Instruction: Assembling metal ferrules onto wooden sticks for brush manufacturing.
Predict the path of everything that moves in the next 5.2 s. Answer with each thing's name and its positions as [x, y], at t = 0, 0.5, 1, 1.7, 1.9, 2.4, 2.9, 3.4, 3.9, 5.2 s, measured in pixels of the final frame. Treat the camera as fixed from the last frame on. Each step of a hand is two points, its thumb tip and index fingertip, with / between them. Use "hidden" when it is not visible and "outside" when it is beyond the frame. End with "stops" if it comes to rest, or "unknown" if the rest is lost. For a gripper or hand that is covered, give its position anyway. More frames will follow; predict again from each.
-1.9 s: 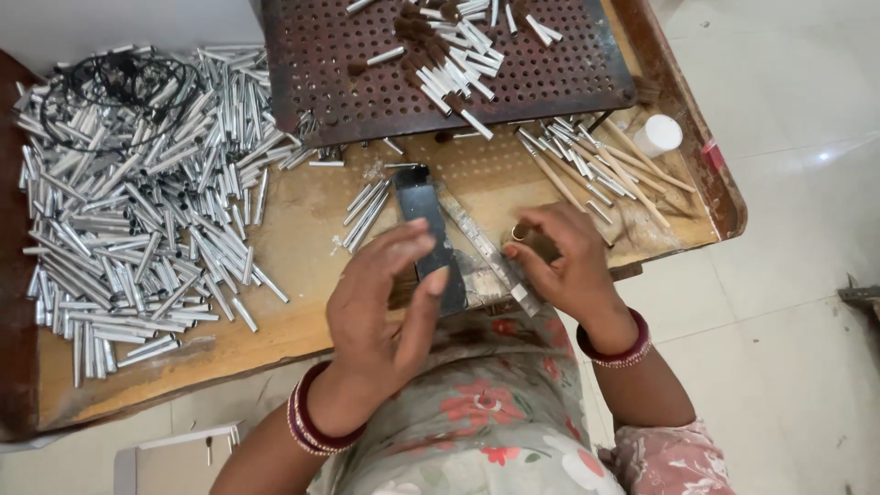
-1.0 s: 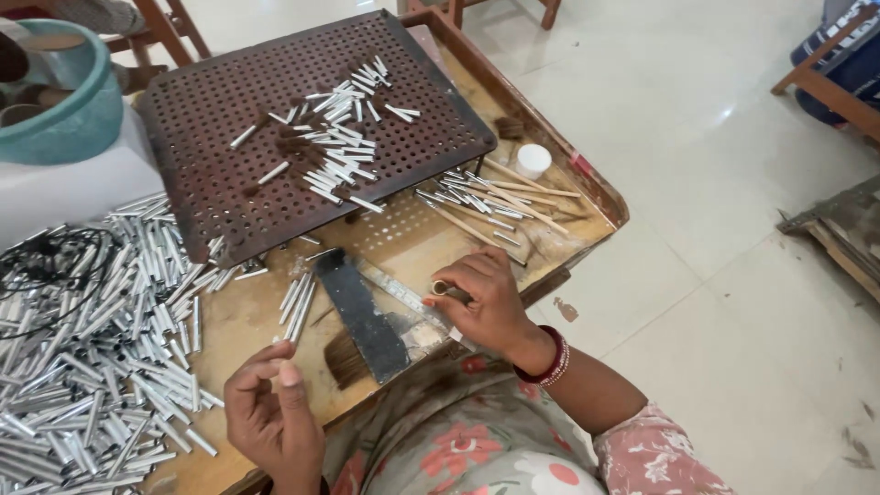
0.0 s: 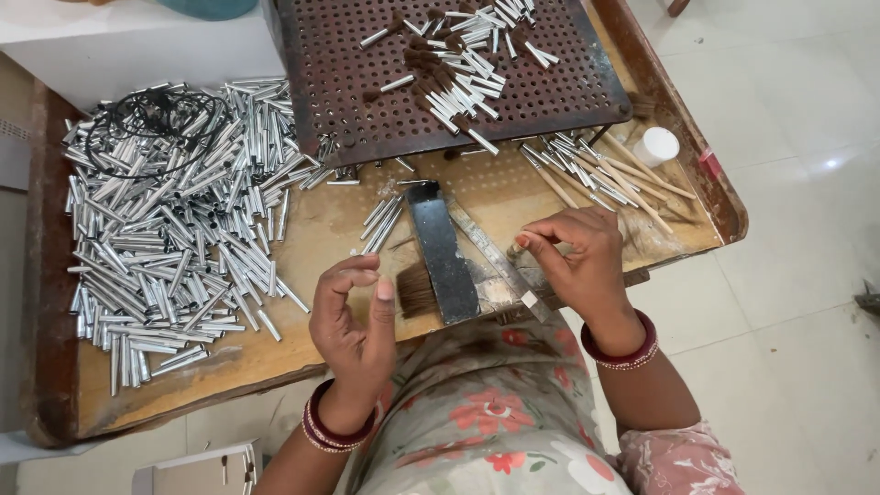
small brass cylinder mould: [520, 249] [501, 250] stops
tuft of brown bristles: hidden [519, 299] [500, 315] [542, 291] [532, 291] [511, 326] hidden hidden hidden [383, 301]
silver metal ferrule: hidden hidden hidden hidden hidden [489, 330] [489, 342] [487, 339] [481, 347] [408, 301]
wooden stick with metal tip: [553, 184] [553, 184] [553, 184] [553, 184] [553, 184] [553, 184] [553, 184] [553, 184] [553, 184] [500, 303]
left hand: [387, 284]/[375, 278] [512, 312]/[505, 294] [491, 317]/[494, 330] [322, 186]/[332, 174] [321, 206]/[322, 184] [468, 341]/[473, 320] [471, 342]/[471, 329] [467, 343]/[463, 331] [472, 352]/[466, 340] [413, 309]/[414, 302]
right hand: [519, 238]/[529, 240] [550, 296]/[542, 290] [499, 320]/[513, 303] [552, 289]/[560, 278] [537, 289]/[545, 281] [528, 318]/[518, 310] [500, 339]/[508, 327] [502, 352]/[513, 324] [495, 368]/[500, 323] [524, 294]/[530, 283]

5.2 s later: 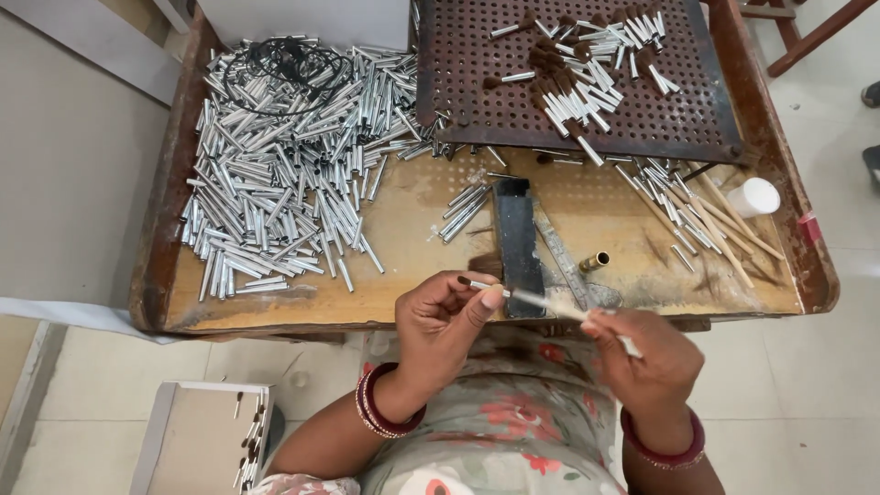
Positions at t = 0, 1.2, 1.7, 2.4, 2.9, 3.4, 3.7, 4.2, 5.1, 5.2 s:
tuft of brown bristles: [463, 281] hidden [545, 336] [595, 343] [594, 340] hidden hidden hidden hidden hidden
silver metal ferrule: [487, 287] [553, 369] [552, 358] [615, 375] [607, 353] hidden hidden hidden hidden hidden
wooden stick with metal tip: [575, 313] [638, 230] stops
left hand: [491, 296]/[491, 290] [537, 354]/[543, 345] [552, 362]/[568, 365] [561, 391]/[542, 370] [566, 407]/[548, 378] [476, 296]/[466, 246] [497, 337]/[497, 271] [447, 295]/[424, 260] [536, 340]/[524, 340] [542, 326]/[532, 332]
right hand: [594, 314]/[604, 305] [552, 378]/[560, 358] [545, 418]/[556, 385] [613, 367]/[613, 356] [616, 363]/[617, 348] [591, 201]/[602, 173] [531, 316]/[533, 297] [487, 309]/[487, 301] [545, 337]/[555, 335] [551, 327]/[559, 326]

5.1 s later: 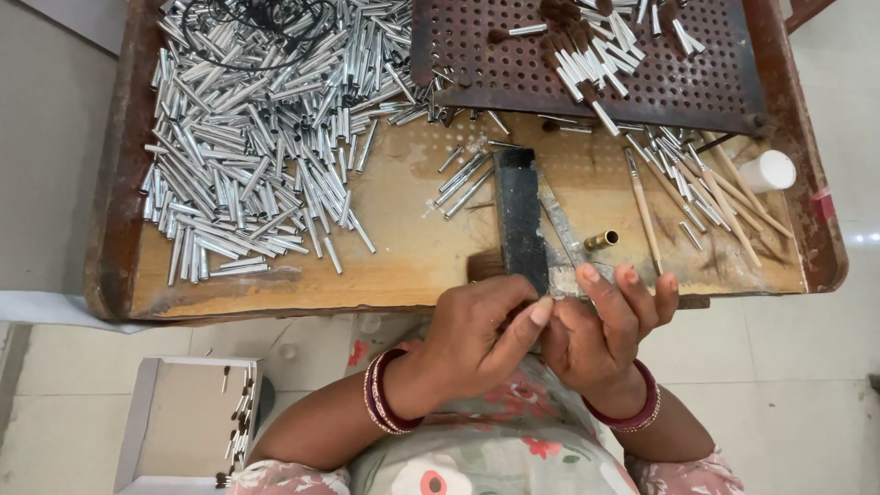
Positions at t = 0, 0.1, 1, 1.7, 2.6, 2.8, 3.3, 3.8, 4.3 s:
small brass cylinder mould: [601, 241] [601, 241] hidden [621, 236] [625, 234] [623, 230] [609, 230] [616, 221] [616, 221]
tuft of brown bristles: [551, 298] [557, 297] [616, 239] [611, 229] [616, 227] [612, 223] [607, 227] [613, 281] [593, 290]
left hand: [545, 316]/[531, 314] [553, 301]/[541, 307] [590, 248]/[632, 179] [540, 226]/[535, 219] [483, 221]/[467, 206] [482, 219]/[466, 206] [516, 238]/[500, 222] [606, 281]/[604, 278] [592, 287]/[588, 296]
right hand: [553, 311]/[562, 308] [559, 300]/[568, 299] [625, 232]/[626, 231] [587, 239]/[610, 226] [592, 233]/[615, 224] [588, 231]/[610, 223] [612, 220]/[624, 222] [638, 285]/[628, 278] [593, 287]/[600, 288]

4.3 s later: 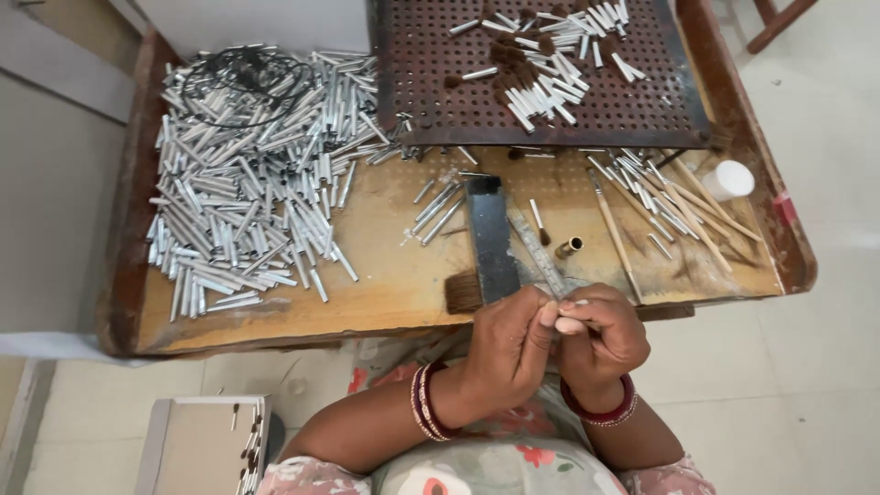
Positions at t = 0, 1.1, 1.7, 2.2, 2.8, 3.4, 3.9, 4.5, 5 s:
wooden stick with metal tip: [615, 237] [615, 237] [615, 237] [615, 237] [615, 237] [597, 249] [532, 310] [640, 213] [640, 213]
tuft of brown bristles: [560, 309] [563, 316] [561, 331] [561, 329] hidden hidden [447, 264] [524, 337] hidden
silver metal ferrule: hidden [541, 314] [551, 329] [535, 326] [545, 334] [464, 275] [468, 276] [545, 346] [536, 353]
left hand: [553, 307]/[553, 316] [514, 321]/[529, 297] [525, 332]/[536, 315] [515, 330]/[523, 314] [524, 339]/[534, 323] [464, 279]/[462, 273] [470, 282]/[469, 279] [546, 352]/[540, 332] [509, 335]/[513, 335]
right hand: [562, 307]/[570, 308] [592, 314]/[578, 305] [566, 325]/[572, 321] [556, 384]/[562, 301] [549, 344]/[548, 310] [606, 260]/[620, 249] [554, 316]/[567, 306] [539, 357]/[546, 330] [541, 366]/[544, 346]

